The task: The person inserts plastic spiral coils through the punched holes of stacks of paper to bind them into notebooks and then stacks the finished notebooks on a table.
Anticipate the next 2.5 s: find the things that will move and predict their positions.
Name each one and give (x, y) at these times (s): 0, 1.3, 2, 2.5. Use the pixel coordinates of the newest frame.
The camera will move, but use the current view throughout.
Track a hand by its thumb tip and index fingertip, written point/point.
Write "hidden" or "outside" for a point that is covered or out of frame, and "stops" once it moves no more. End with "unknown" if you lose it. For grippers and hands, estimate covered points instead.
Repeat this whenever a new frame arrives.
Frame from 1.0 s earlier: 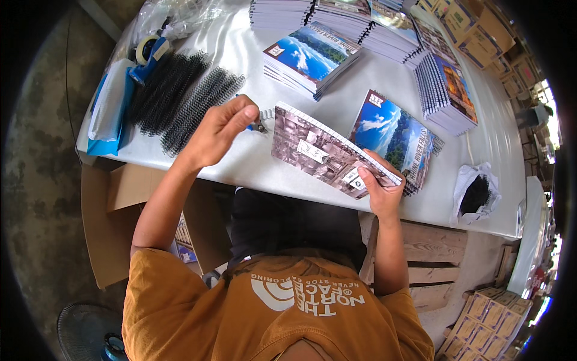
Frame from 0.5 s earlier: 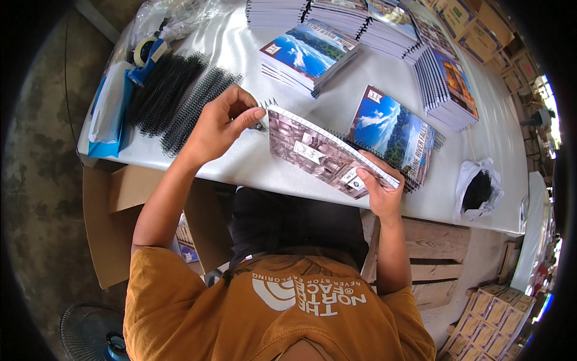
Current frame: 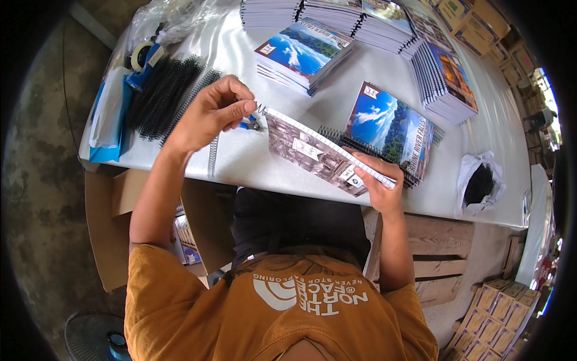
punched notebook with sepia photo cover: (323, 155) (316, 155) (313, 158) (304, 176)
black plastic spiral coil: (258, 107) (250, 108) (256, 110) (246, 132)
left hand: (252, 96)/(251, 109) (259, 90)/(247, 119) (250, 118)/(261, 100) (257, 159)/(198, 104)
right hand: (355, 169)/(353, 153) (350, 176)/(348, 157) (340, 177)/(337, 156) (323, 197)/(324, 176)

